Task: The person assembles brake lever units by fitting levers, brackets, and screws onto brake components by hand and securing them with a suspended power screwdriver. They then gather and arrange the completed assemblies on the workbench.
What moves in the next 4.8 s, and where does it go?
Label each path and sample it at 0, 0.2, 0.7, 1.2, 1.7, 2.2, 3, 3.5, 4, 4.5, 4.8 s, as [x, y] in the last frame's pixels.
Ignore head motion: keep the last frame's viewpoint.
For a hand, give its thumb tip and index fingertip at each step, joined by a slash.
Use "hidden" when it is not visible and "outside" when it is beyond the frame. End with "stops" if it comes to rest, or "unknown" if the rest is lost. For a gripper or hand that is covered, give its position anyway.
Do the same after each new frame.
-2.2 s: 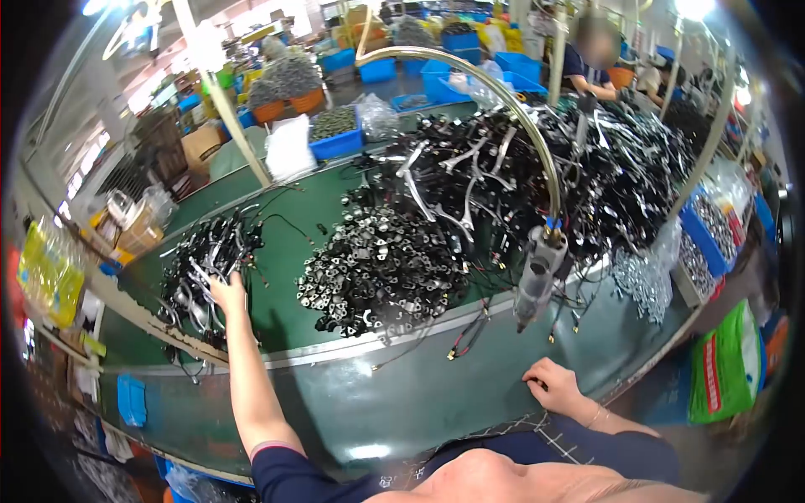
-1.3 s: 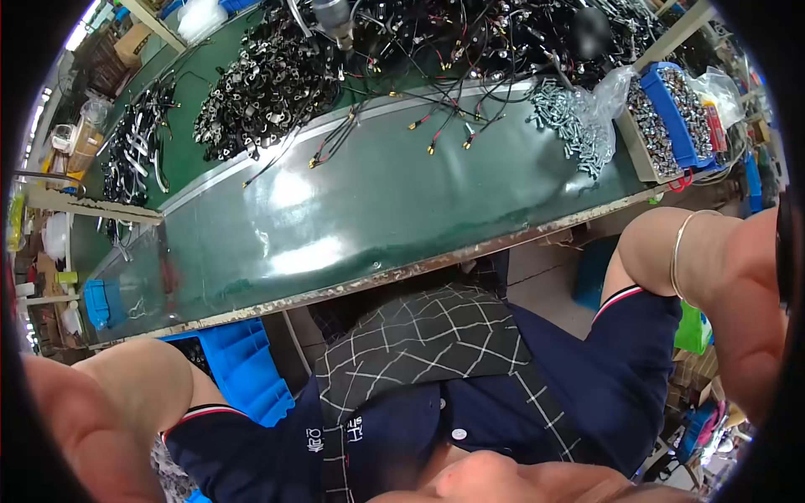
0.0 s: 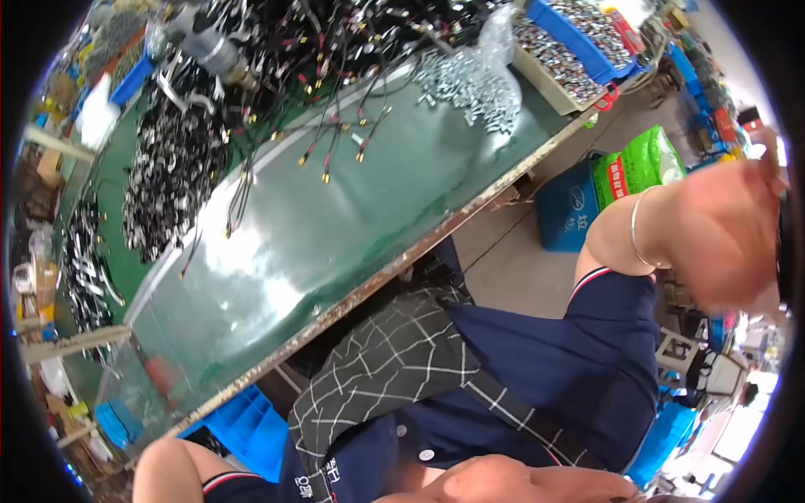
black brake lever with silver handle: hidden hidden hidden hidden hidden hidden [244, 277] [169, 354] [211, 299] [202, 312] [196, 314]
black brake lever with silver handle: hidden hidden hidden hidden hidden [245, 59] [240, 225] [211, 316] [204, 300] [198, 302] [183, 310]

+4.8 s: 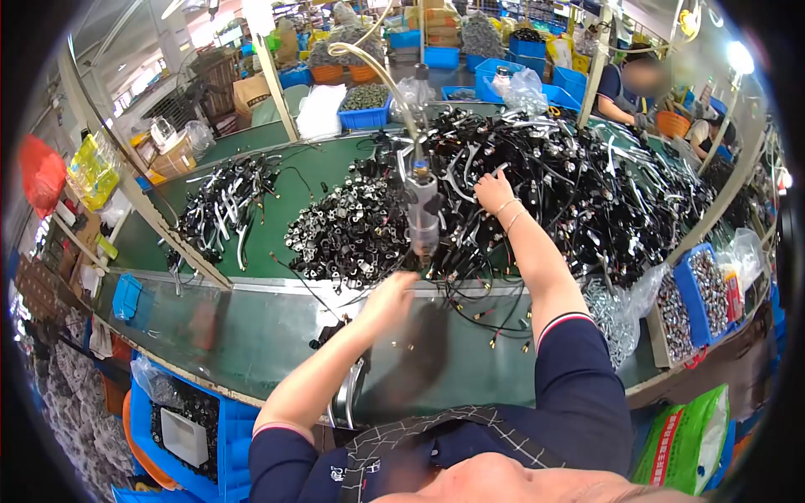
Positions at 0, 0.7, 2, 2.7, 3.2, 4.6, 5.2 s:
black brake lever with silver handle: hidden [411, 192] [375, 348] [365, 345] stops
black brake lever with silver handle: [493, 176] [490, 243] [399, 351] [388, 341] stops
black brake lever with silver handle: hidden hidden hidden hidden hidden [465, 233] [429, 281]
black brake lever with silver handle: hidden hidden hidden [444, 189] [448, 199] [518, 285] [548, 342]
left hand: [411, 295]/[416, 278] [431, 208]/[426, 210] [390, 401]/[387, 379] [389, 368]/[393, 356] [388, 367]/[393, 354] [466, 249]/[461, 238] [429, 294]/[436, 258]
right hand: [480, 194]/[481, 193] [521, 255]/[518, 270] [405, 401]/[409, 369] [451, 199]/[454, 197] [450, 208]/[456, 209] [532, 300]/[521, 302] [539, 383]/[543, 362]

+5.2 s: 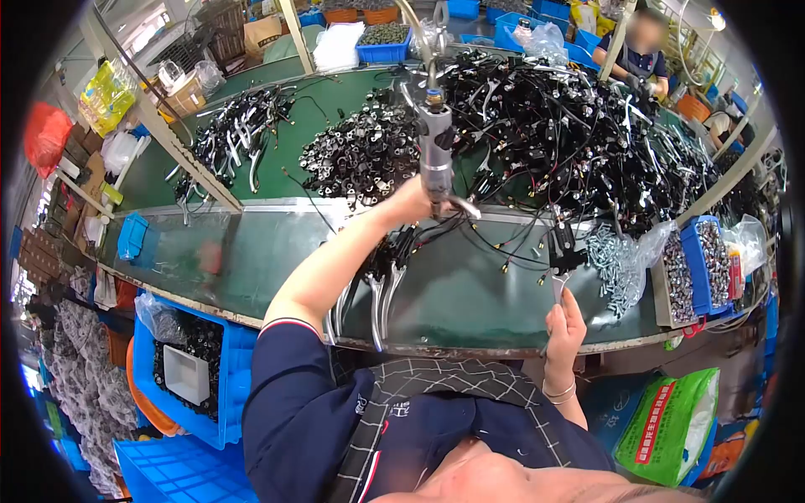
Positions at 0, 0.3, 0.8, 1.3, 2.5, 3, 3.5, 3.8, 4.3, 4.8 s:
black brake lever with silver handle: [447, 199] [450, 239] [479, 235] [420, 252] [433, 275] [424, 265] [428, 263] [413, 257] stops
black brake lever with silver handle: [562, 267] [564, 285] [626, 304] [497, 282] [475, 275] [459, 273] [476, 276] [481, 277] [444, 274] [442, 271]
left hand: [446, 209]/[455, 174] [439, 260]/[459, 257] [481, 255]/[493, 246] [430, 309]/[432, 302] [430, 357]/[439, 320] [433, 304]/[432, 272] [441, 270]/[440, 264] [454, 270]/[453, 268] [407, 277]/[410, 249] [449, 286]/[447, 273]
right hand: [552, 308]/[556, 288] [561, 325]/[564, 307] [592, 336]/[613, 314] [499, 325]/[499, 306] [469, 310]/[476, 294] [461, 310]/[469, 291] [473, 312]/[480, 295] [475, 311]/[484, 294] [437, 318]/[453, 293] [505, 178]/[501, 174]

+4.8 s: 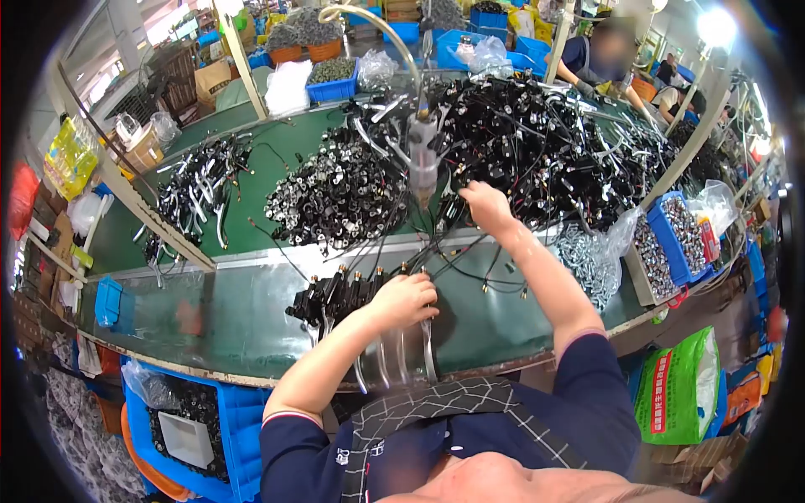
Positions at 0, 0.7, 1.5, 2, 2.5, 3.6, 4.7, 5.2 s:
black brake lever with silver handle: [455, 207] [475, 272] [429, 291] [433, 291] [433, 291] [433, 291] hidden hidden
black brake lever with silver handle: hidden hidden [403, 156] [485, 266] [458, 293] [467, 296] stops
black brake lever with silver handle: hidden hidden hidden hidden [414, 169] [478, 284] [482, 293] [482, 293]
black brake lever with silver handle: hidden hidden hidden hidden hidden hidden [559, 243] [497, 296]
left hand: [434, 315]/[429, 304] [434, 314]/[442, 269] [437, 306]/[436, 292] [449, 298]/[459, 261] [469, 320]/[461, 307] [479, 316]/[495, 298] [480, 316]/[501, 287] [501, 311]/[507, 304]
right hand: [470, 202]/[465, 198] [486, 286]/[490, 294] [397, 162]/[402, 159] [488, 316]/[486, 319] [410, 158]/[412, 158] [504, 300]/[495, 298] [562, 263]/[555, 267] [529, 288]/[532, 291]

